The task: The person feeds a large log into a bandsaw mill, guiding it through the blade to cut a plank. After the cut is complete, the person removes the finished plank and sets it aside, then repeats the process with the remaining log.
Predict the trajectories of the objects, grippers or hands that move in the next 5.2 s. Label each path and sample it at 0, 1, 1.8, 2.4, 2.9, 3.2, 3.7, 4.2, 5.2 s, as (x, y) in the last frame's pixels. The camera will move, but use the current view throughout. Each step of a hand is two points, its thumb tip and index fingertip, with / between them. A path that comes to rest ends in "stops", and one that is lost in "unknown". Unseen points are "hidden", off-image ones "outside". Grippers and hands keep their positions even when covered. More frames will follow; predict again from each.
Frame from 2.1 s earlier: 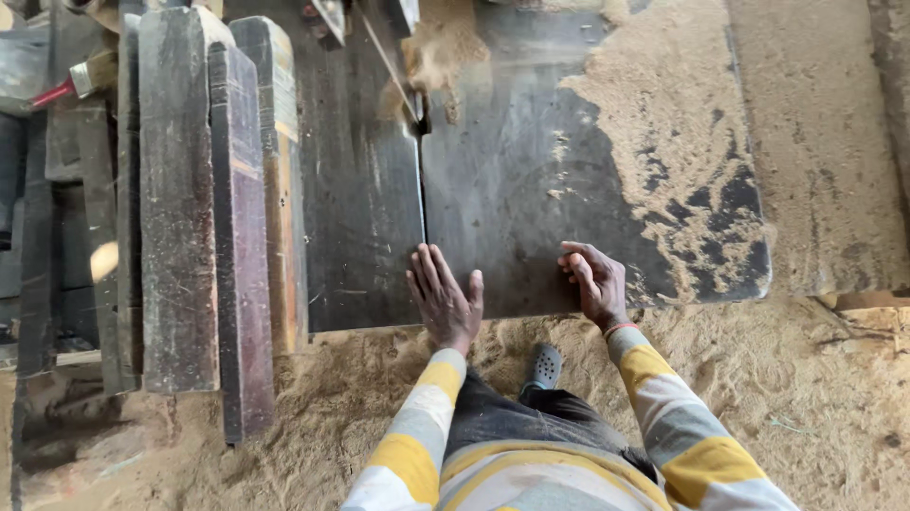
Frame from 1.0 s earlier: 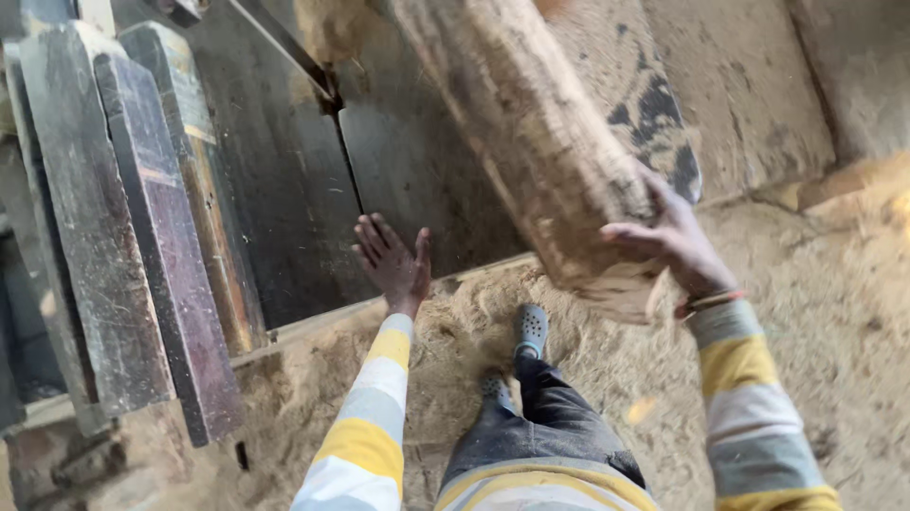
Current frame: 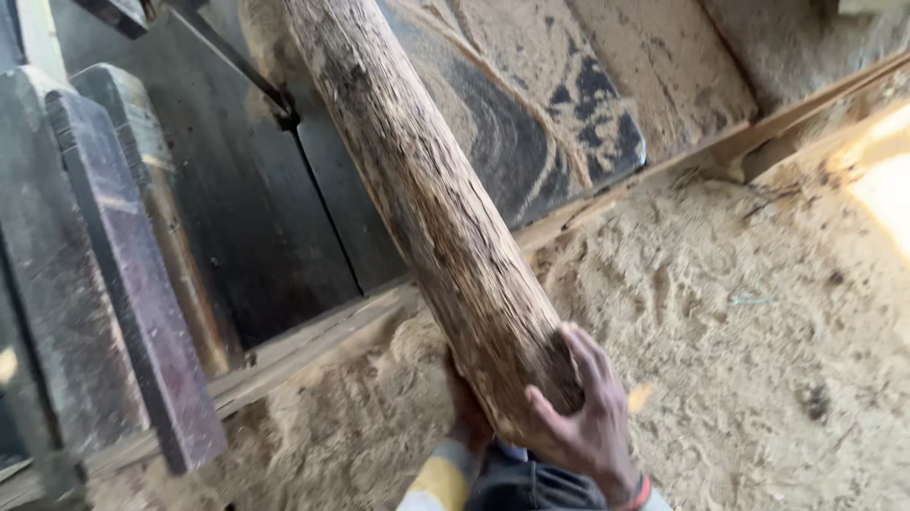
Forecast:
large bark-covered log: (434, 213) (454, 120) (485, 194) (530, 389) (545, 419) (537, 407) (535, 393) (527, 379) (504, 342)
left hand: (456, 348)/(490, 330) (464, 247)/(496, 242) (472, 330)/(496, 308) outside/(573, 509) outside outside outside outside/(547, 503) (523, 489)/(535, 464)
right hand: (529, 394)/(567, 327) (528, 185)/(536, 136) (562, 296)/(567, 229) outside/(629, 446) outside/(637, 465) outside/(621, 448) outside/(606, 433) (559, 487)/(584, 400) (532, 449)/(555, 359)

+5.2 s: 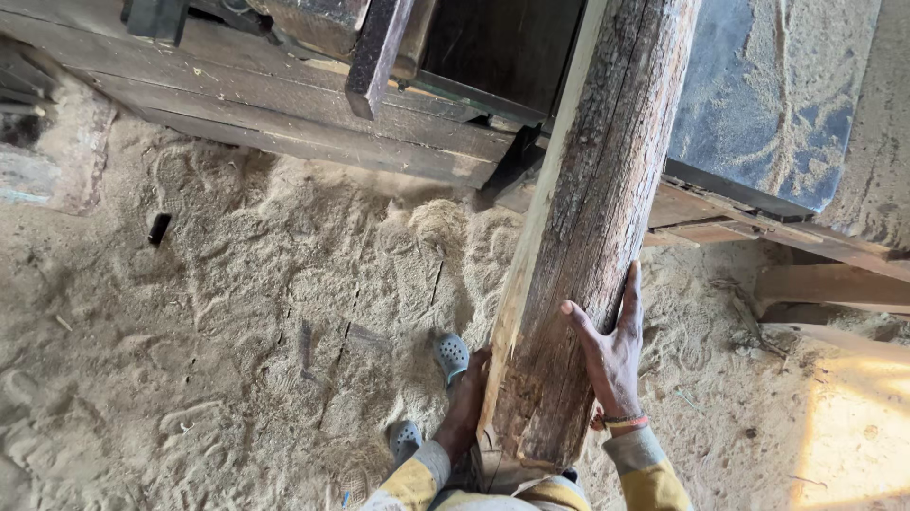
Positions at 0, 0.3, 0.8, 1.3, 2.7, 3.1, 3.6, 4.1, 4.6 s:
large bark-covered log: (590, 227) (595, 220) (602, 197) (612, 182) (637, 123) (651, 90) (658, 47) outside outside
left hand: (483, 351)/(488, 350) (487, 345)/(492, 346) (531, 353)/(503, 308) (561, 339)/(516, 288) (581, 272)/(544, 225) (593, 241)/(552, 199) (603, 200)/(558, 162) (624, 143)/(579, 112) (639, 104)/(594, 74)
right hand: (565, 308)/(636, 264) (569, 301)/(643, 258) (576, 275)/(647, 232) (587, 255)/(658, 210) (613, 189)/(688, 144) (626, 153)/(704, 107) (636, 107)/(712, 64) (657, 48)/(735, 4) (680, 1)/outside

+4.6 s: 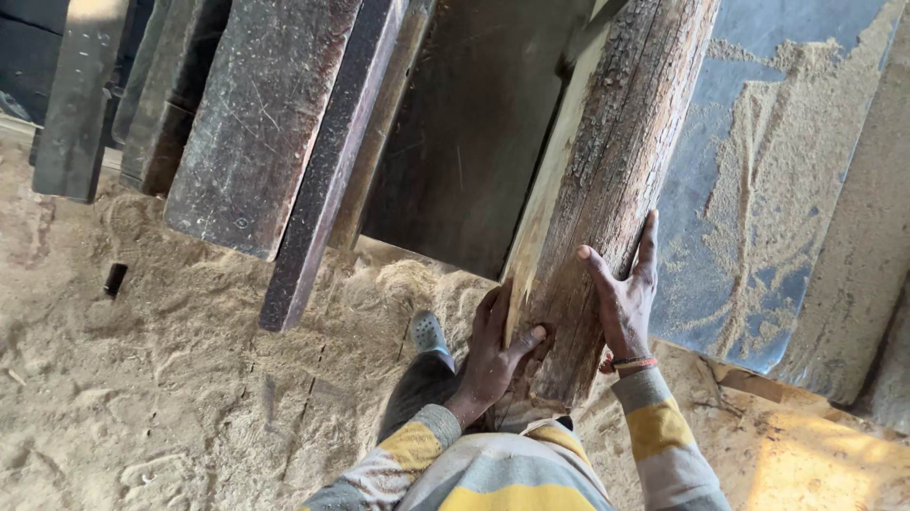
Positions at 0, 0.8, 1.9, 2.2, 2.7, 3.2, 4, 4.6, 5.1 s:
large bark-covered log: (609, 196) (622, 152) (627, 70) (624, 49) (630, 54) (619, 61) outside outside outside
left hand: (542, 331)/(509, 279) (553, 287)/(521, 243) (571, 192)/(533, 164) (575, 167)/(550, 141) (568, 139)/(535, 113) (568, 243)/(513, 167) (576, 167)/(516, 88) (577, 119)/(517, 39) (580, 73)/outside
right hand: (581, 253)/(658, 211) (598, 197)/(680, 158) (610, 97)/(686, 54) (616, 72)/(692, 28) (631, 25)/outside (594, 140)/(666, 99) (600, 46)/outside outside outside

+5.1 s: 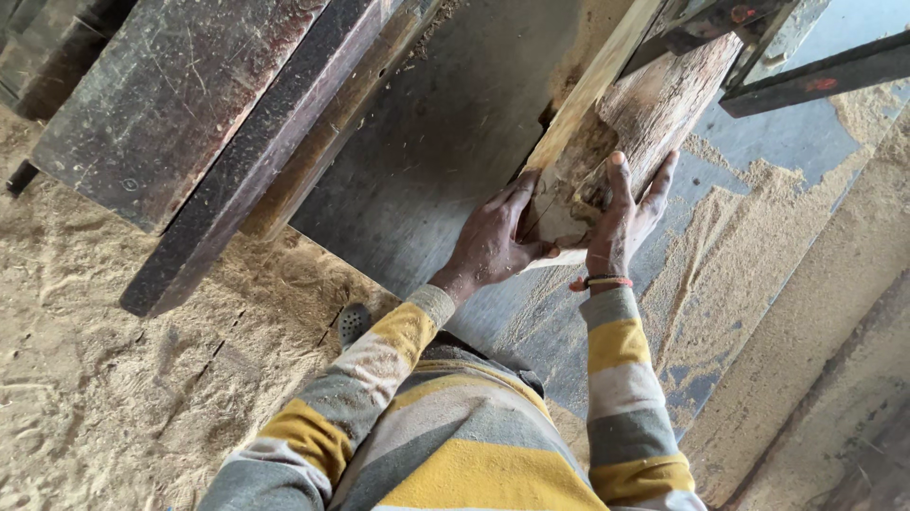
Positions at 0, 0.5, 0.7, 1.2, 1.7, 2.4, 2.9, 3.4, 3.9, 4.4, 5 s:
large bark-covered log: (633, 121) (649, 111) (664, 99) (656, 96) (638, 69) (655, 51) (625, 169) (478, 345) (401, 388) (407, 386) (405, 380)
left hand: (559, 254)/(530, 168) (572, 228)/(543, 150) (586, 215)/(552, 146) (565, 209)/(530, 196) (531, 212)/(508, 213) (446, 294)/(430, 273) (417, 316)/(415, 288) (318, 427)/(341, 391) (212, 507)/(252, 460) (208, 494)/(253, 447) (203, 494)/(250, 451)
right hand: (618, 158)/(682, 151) (644, 126)/(706, 121) (665, 115)/(719, 108) (678, 87)/(738, 80) (673, 37)/(674, 35) (703, 42)/(703, 43) (622, 194)/(667, 190) (348, 507)/(426, 488) outside outside outside

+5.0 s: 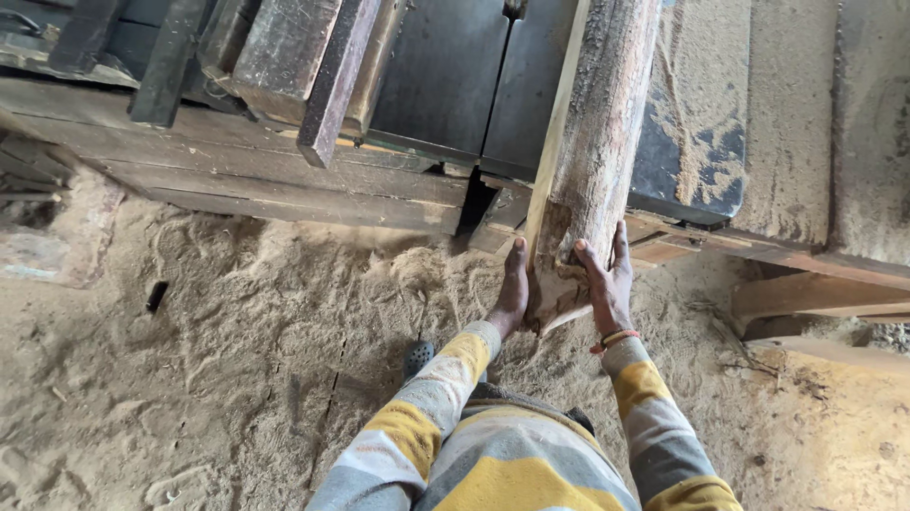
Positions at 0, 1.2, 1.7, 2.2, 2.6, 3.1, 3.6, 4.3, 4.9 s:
narrow purplish wooden plank: (338, 78) (386, 98) (385, 100) (372, 85) (355, 102) (150, 30) (136, 32) stops
wide dark wooden block: (284, 54) (284, 54) (284, 54) (284, 54) (284, 54) (284, 54) (284, 54) (360, 79) (394, 60)
left hand: (516, 242)/(519, 239) (321, 144)/(336, 155) (333, 158)/(338, 180) (320, 137)/(341, 153) (294, 210)/(299, 210) (150, 99)/(125, 90) (205, 114)/(228, 139) (379, 191)/(338, 188) (378, 165)/(369, 171)
right hand: (581, 243)/(624, 220) (378, 92)/(377, 87) (412, 3)/outside (401, 120)/(392, 114) (323, 131)/(331, 122) (312, 67)/(333, 52) (338, 94)/(355, 97) (361, 101)/(381, 100) (385, 76)/(406, 54)

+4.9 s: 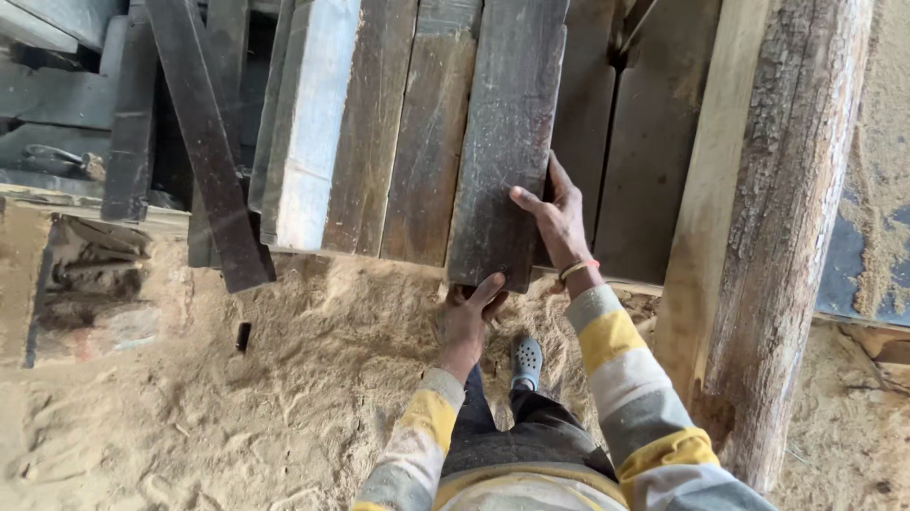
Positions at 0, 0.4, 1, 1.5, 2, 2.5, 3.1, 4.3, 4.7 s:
large bark-covered log: (765, 234) (765, 234) (765, 234) (765, 234) (765, 234) (765, 234) (765, 234) (720, 254) (716, 254)
wide dark wooden block: (509, 142) (511, 127) (496, 123) (491, 132) (479, 115) (497, 158) (491, 171) (454, 105) (454, 105)
left hand: (497, 284)/(481, 272) (464, 266)/(461, 269) (417, 243)/(416, 252) (425, 243)/(432, 257) (439, 264)/(452, 269) (478, 308)/(432, 309) (498, 327)/(433, 320) (646, 392)/(644, 373) (638, 378)/(659, 376)
right hand: (510, 193)/(530, 150) (523, 190)/(550, 147) (516, 193)/(545, 158) (516, 240)/(555, 209) (507, 257)/(545, 226) (483, 228)/(533, 177) (474, 185)/(524, 132) (771, 411)/(775, 388) (793, 406)/(735, 367)

